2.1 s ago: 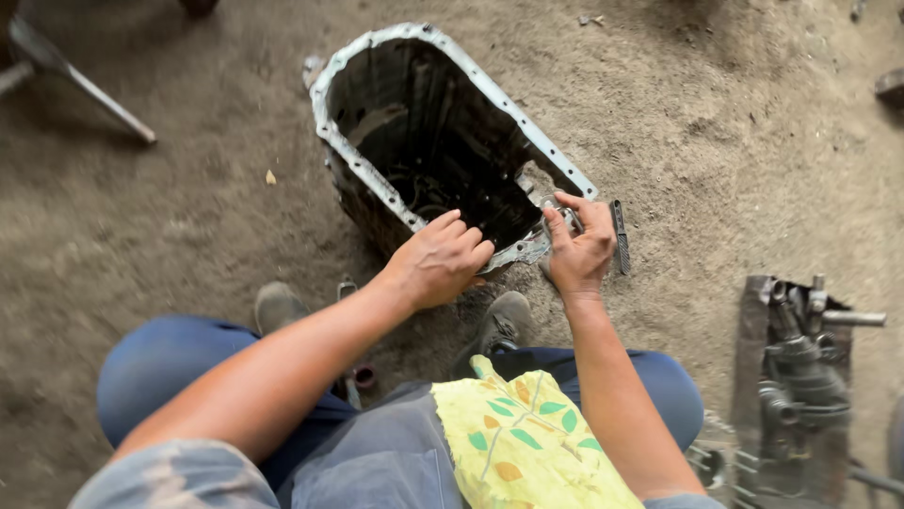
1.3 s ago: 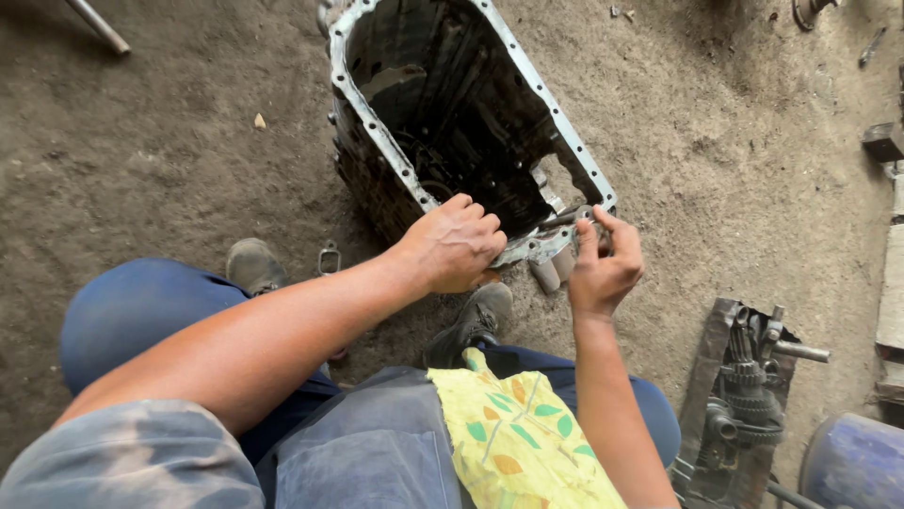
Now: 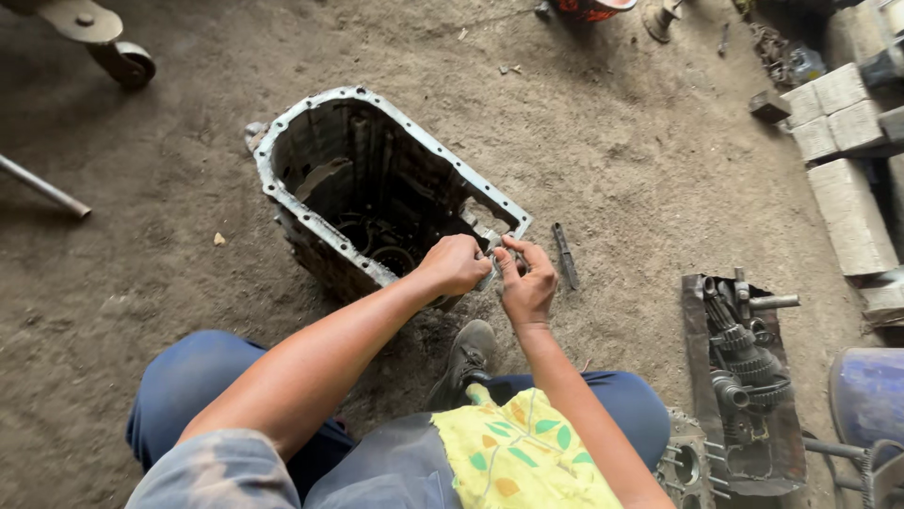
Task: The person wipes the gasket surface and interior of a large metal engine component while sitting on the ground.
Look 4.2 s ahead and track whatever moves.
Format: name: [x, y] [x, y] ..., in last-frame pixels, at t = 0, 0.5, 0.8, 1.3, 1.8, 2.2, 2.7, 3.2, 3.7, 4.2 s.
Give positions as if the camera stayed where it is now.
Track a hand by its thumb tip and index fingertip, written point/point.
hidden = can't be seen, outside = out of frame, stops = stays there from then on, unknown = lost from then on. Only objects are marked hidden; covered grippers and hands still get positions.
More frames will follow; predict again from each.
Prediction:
left hand: [488, 264]/[470, 275] [465, 302]/[460, 299] [441, 333]/[424, 277] [440, 321]/[429, 297] stops
right hand: [496, 250]/[506, 239] [499, 251]/[508, 240] [491, 255]/[501, 242] [486, 255]/[500, 247] [481, 269]/[493, 256] [494, 252]/[507, 246] [483, 265]/[498, 253] [480, 273]/[493, 261] [486, 263]/[501, 255] [488, 259]/[502, 251]

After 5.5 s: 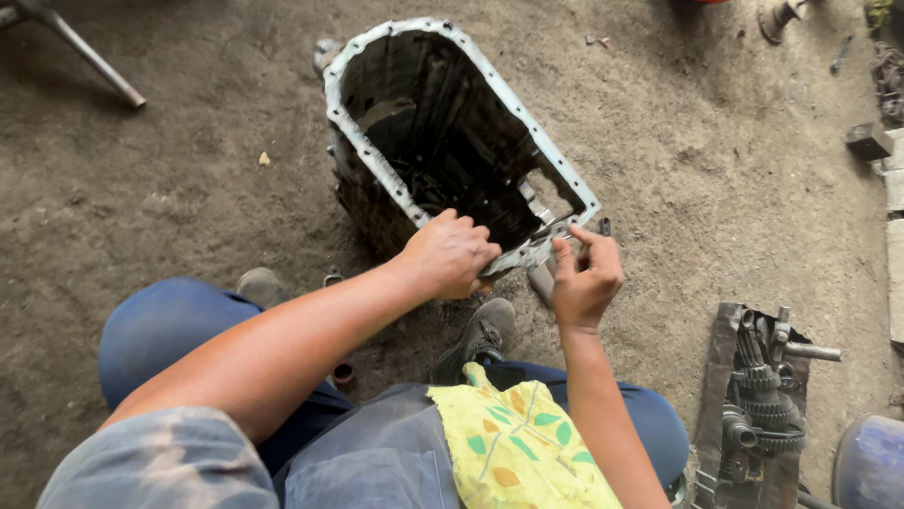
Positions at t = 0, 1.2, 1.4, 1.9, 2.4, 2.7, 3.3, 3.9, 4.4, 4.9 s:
small metal flange plate: [571, 242] [559, 248] [571, 242] [562, 249] [549, 252] [551, 251] [567, 244] [565, 241] [557, 246] [543, 252]
right hand: [555, 237]/[573, 232] [546, 240]/[561, 235] [555, 234]/[572, 227] [548, 239]/[561, 235] [533, 246]/[547, 238] [534, 242]/[552, 236] [552, 234]/[569, 232] [553, 237]/[566, 231] [541, 239]/[557, 232] [527, 249]/[543, 238]

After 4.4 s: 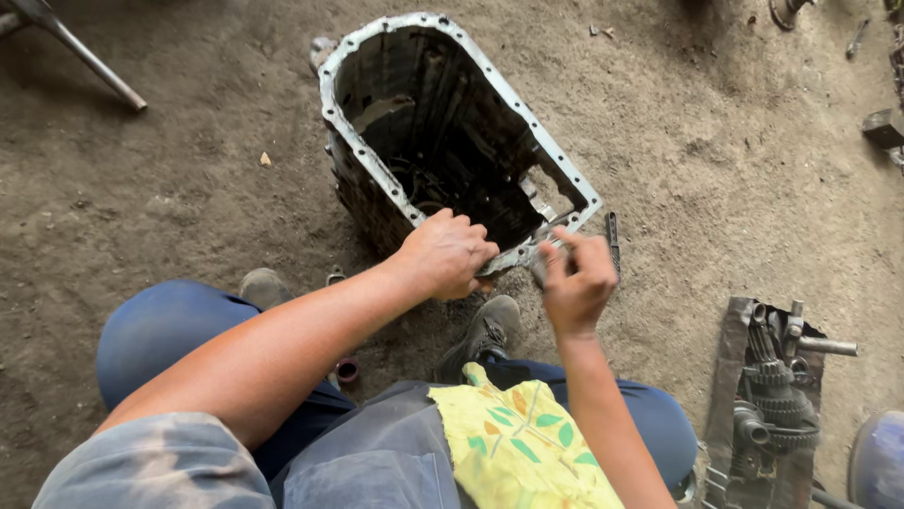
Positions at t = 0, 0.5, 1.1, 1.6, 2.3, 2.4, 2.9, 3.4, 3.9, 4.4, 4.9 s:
right hand: [540, 239]/[556, 231] [526, 250]/[543, 238] [533, 240]/[551, 230] [527, 250]/[543, 240] [541, 235]/[556, 228] [530, 241]/[546, 231] [546, 239]/[564, 233] [542, 241]/[562, 232] [527, 252]/[541, 241] [544, 233]/[561, 225] [542, 225]/[561, 224]

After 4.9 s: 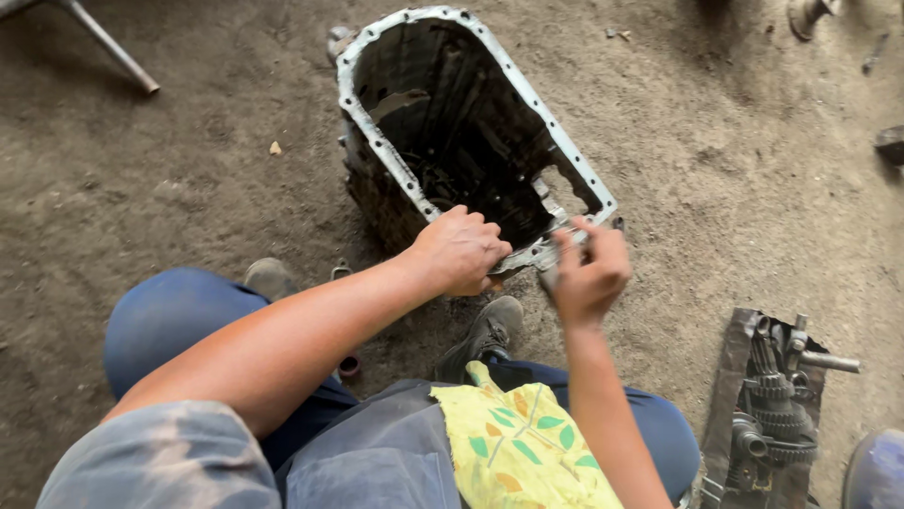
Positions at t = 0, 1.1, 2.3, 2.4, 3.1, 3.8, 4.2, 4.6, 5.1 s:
large metal gearbox housing: [463, 143] [464, 141] [465, 139] [462, 140] [464, 138] [463, 142] [472, 153] [473, 149] [455, 163]
small metal flange plate: [572, 235] [575, 233] [573, 238] [547, 250] [562, 252] [574, 260] [574, 253] [579, 241] [585, 241]
left hand: [493, 288]/[495, 258] [496, 291]/[491, 261] [494, 291]/[482, 263] [492, 288]/[479, 262] [500, 290]/[488, 260] [497, 297]/[486, 257] [431, 236]/[437, 191] [427, 225]/[429, 190] [505, 309]/[516, 246]
right hand: [556, 226]/[574, 226] [558, 224]/[576, 218] [549, 233]/[568, 226] [530, 247]/[547, 236] [548, 245]/[566, 235] [561, 249]/[574, 240] [563, 246]/[574, 239] [567, 232]/[580, 225] [571, 232]/[588, 222]

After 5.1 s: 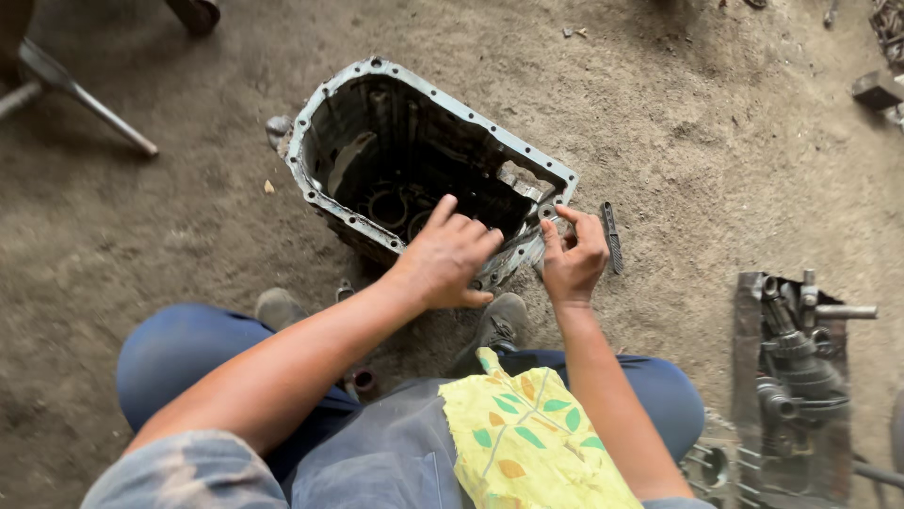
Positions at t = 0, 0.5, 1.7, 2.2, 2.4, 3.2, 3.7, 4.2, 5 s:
small metal flange plate: [558, 226] [561, 244] [561, 235] [551, 238] [542, 240] [537, 242] [545, 245] [547, 239] [554, 237]
left hand: [489, 302]/[490, 241] [491, 283]/[486, 252] [496, 285]/[483, 259] stops
right hand: [543, 221]/[558, 209] [543, 241]/[560, 225] [547, 227]/[560, 215] [539, 231]/[551, 219] [529, 237]/[542, 225] [524, 241]/[539, 229] [529, 239]/[544, 226] [531, 233]/[546, 221] [537, 229]/[551, 218]

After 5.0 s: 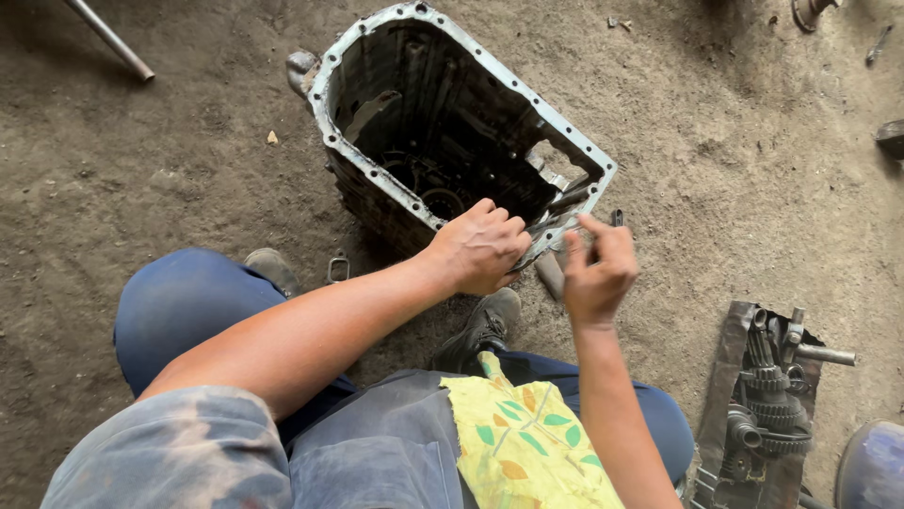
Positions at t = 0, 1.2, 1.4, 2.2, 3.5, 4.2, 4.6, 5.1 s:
small metal flange plate: [582, 236] [577, 241] [590, 241] [587, 242] [591, 250] [541, 269] [542, 273] [602, 253]
right hand: [566, 225]/[581, 216] [561, 232]/[578, 224] [575, 233]/[594, 222] [573, 226]/[588, 219] [574, 243]/[592, 229] [547, 250]/[544, 257] [545, 253]/[542, 261] [594, 253]/[620, 227]

